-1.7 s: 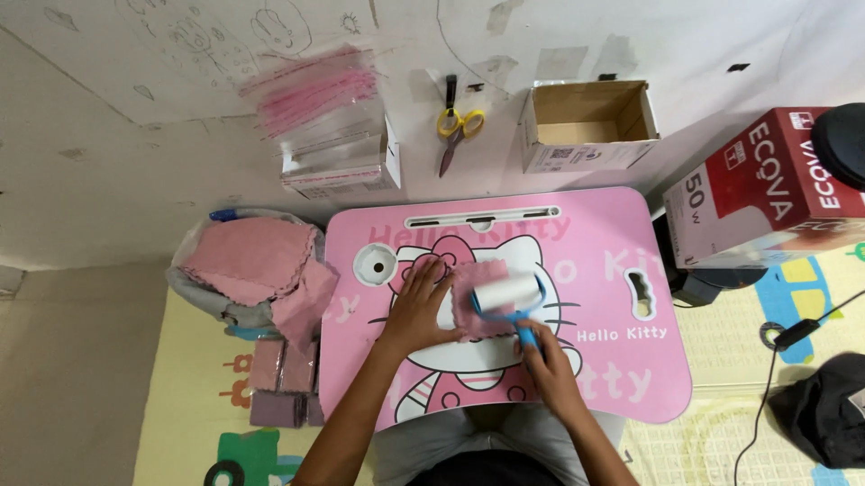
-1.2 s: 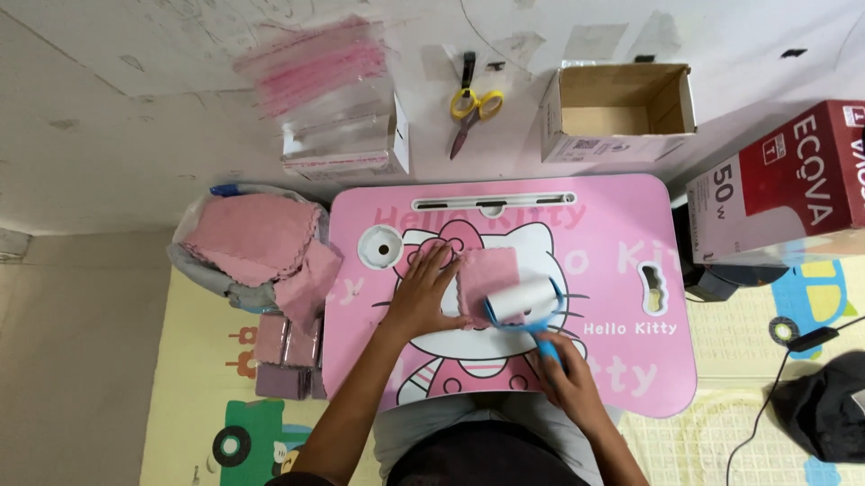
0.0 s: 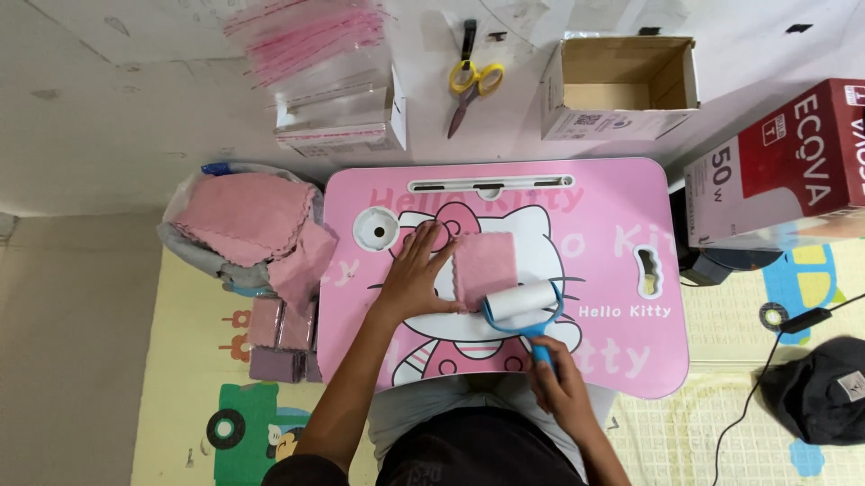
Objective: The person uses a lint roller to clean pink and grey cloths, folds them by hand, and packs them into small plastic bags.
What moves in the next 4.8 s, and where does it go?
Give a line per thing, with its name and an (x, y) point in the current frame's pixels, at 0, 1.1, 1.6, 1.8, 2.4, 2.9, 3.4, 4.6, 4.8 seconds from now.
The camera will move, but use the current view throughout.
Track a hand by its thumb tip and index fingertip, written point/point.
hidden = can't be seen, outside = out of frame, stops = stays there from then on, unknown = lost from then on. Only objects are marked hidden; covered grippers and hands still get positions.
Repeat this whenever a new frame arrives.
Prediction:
blue lint roller: (528, 325) (515, 294) (505, 287) (522, 330) (512, 255) (533, 327) (488, 264) (528, 304) (542, 331)
left hand: (463, 307)/(457, 236) (461, 307)/(456, 241) (447, 273)/(454, 239) (461, 302)/(456, 244) (465, 311)/(456, 243) (464, 308)/(456, 237) (438, 264)/(448, 232) (464, 293)/(459, 239) (461, 289)/(459, 240)
right hand: (539, 360)/(533, 337) (536, 321)/(519, 304) (524, 316)/(508, 301) (540, 367)/(529, 347) (518, 286)/(512, 266) (556, 358)/(541, 339) (506, 285)/(490, 272) (542, 333)/(529, 316) (564, 362)/(550, 344)

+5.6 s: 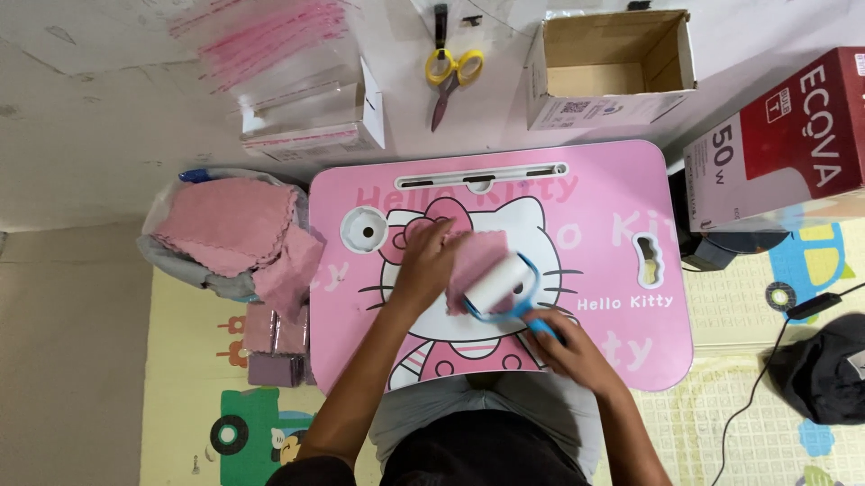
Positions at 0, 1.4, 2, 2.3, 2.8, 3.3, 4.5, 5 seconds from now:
blue lint roller: (516, 306) (586, 307) (564, 313) (564, 316) (524, 328) (479, 253) (499, 262) (508, 312)
small pink cloth: (476, 263) (484, 275) (445, 288) (450, 281) (474, 266) stops
left hand: (452, 246)/(458, 225) (474, 277)/(473, 275) (403, 299)/(410, 291) (439, 305)/(430, 270) (456, 290)/(451, 253) (427, 283)/(430, 254) (457, 292)/(452, 248) (452, 290)/(451, 244)
right hand: (540, 334)/(520, 321) (599, 344)/(597, 323) (579, 348)/(573, 329) (578, 350)/(572, 333) (542, 362)/(532, 342) (494, 278)/(483, 262) (503, 289)/(498, 271) (524, 342)/(514, 326)

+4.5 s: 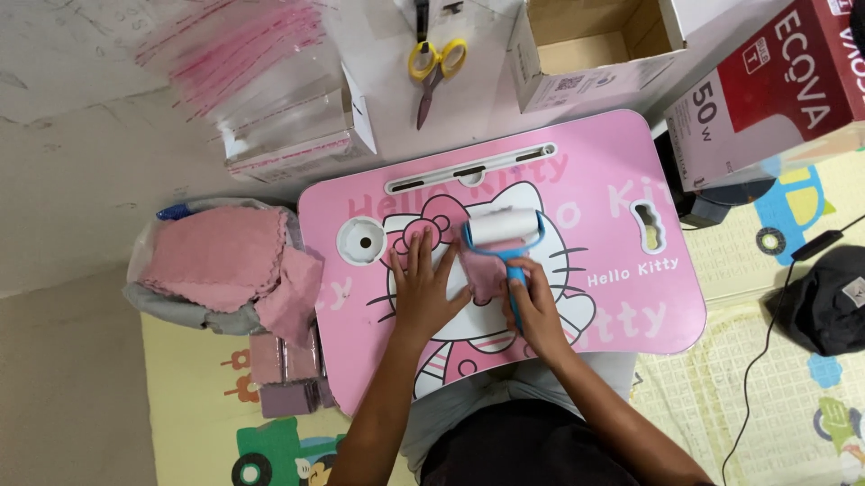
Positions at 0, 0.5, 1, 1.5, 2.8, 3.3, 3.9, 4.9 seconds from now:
blue lint roller: (510, 251) (524, 300) (502, 253) (527, 295) (502, 245) (525, 314) (512, 243) (525, 270)
left hand: (468, 288)/(457, 243) (463, 285)/(456, 240) (443, 267)/(446, 233) (455, 271)/(449, 236) (469, 282)/(446, 237) (472, 288)/(447, 238) (479, 287)/(448, 232) (481, 287)/(443, 227)
right hand: (517, 278)/(509, 261) (544, 328)/(531, 313) (520, 277)/(506, 266) (549, 321)/(534, 311) (514, 274)/(507, 258) (533, 349)/(527, 331) (524, 270)/(513, 257) (544, 299)/(532, 286)

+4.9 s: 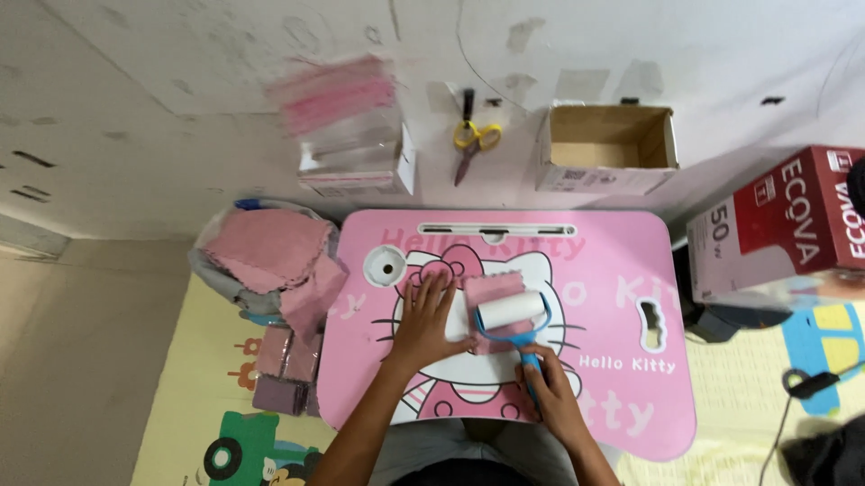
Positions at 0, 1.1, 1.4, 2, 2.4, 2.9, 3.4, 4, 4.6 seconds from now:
blue lint roller: (519, 335) (632, 163) (633, 149) (635, 155) (628, 163) (635, 165) (628, 179) stops
small pink cloth: (496, 297) (496, 297) (496, 297) (496, 297) (496, 297) (496, 297) (513, 318) (505, 327) (501, 328)
left hand: (475, 342)/(453, 278) (487, 346)/(475, 288) (486, 345)/(472, 288) (485, 346)/(471, 289) (483, 345)/(472, 288) (480, 336)/(471, 285) (483, 291)/(476, 280) (476, 298)/(479, 290) (478, 327)/(482, 317)
right hand: (529, 365)/(520, 350) (626, 223)/(637, 177) (648, 189)/(644, 145) (661, 195)/(652, 151) (645, 196)/(639, 155) (707, 218)/(693, 161) (538, 300)/(529, 273) (520, 301)/(519, 289) (523, 335)/(525, 329)

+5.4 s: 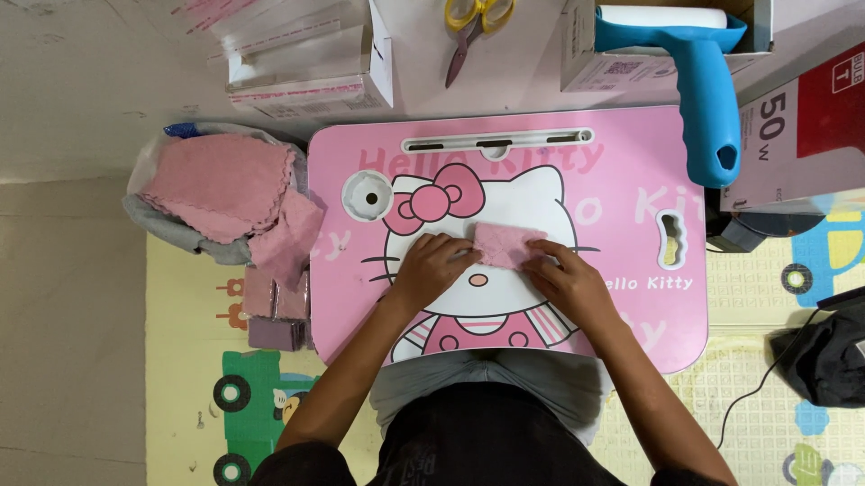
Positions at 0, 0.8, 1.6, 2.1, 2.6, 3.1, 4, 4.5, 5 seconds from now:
blue lint roller: (687, 42) (687, 42) (687, 42) (695, 26) (735, 39) (546, 283) (528, 259) (523, 237) (542, 253)
small pink cloth: (508, 247) (510, 248) (489, 223) stops
left hand: (469, 257)/(479, 253) (480, 261)/(489, 259) (471, 241)/(476, 200) (476, 256)/(478, 205) (474, 253)/(475, 204) (484, 253)/(475, 195) (473, 261)/(468, 201) stops
right hand: (537, 270)/(530, 266) (535, 275)/(523, 272) (498, 280)/(490, 260) (781, 44)/outside (716, 162)/(752, 65) (554, 331)/(549, 305) (539, 301)/(533, 277) (558, 270)/(536, 251) (576, 283)/(556, 266)

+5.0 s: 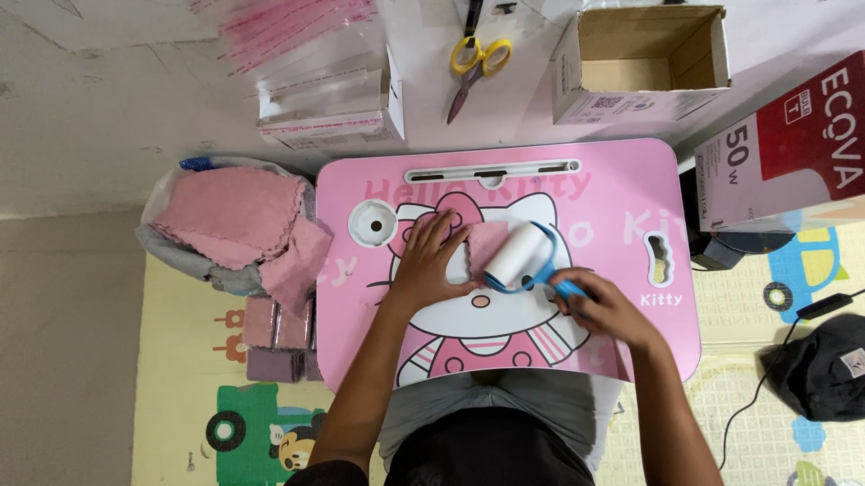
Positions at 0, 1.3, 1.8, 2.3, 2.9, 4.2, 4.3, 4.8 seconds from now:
blue lint roller: (538, 273) (531, 278) (526, 266) (567, 309) (588, 276) (584, 280) (578, 284) (517, 278)
small pink cloth: (484, 248) (484, 248) (484, 248) (484, 248) (498, 262) (482, 260) stops
left hand: (475, 286)/(469, 227) (475, 288)/(471, 231) (480, 288)/(471, 231) (477, 275)/(470, 224) (495, 257)/(507, 249) (457, 271)/(457, 241) (465, 280)/(460, 235) (472, 288)/(461, 234)
right hand: (571, 298)/(552, 283) (560, 307)/(544, 292) (558, 289)/(538, 278) (590, 342)/(580, 323) (603, 311)/(597, 290) (596, 313)/(591, 295) (592, 317)/(586, 298) (526, 309)/(519, 290)

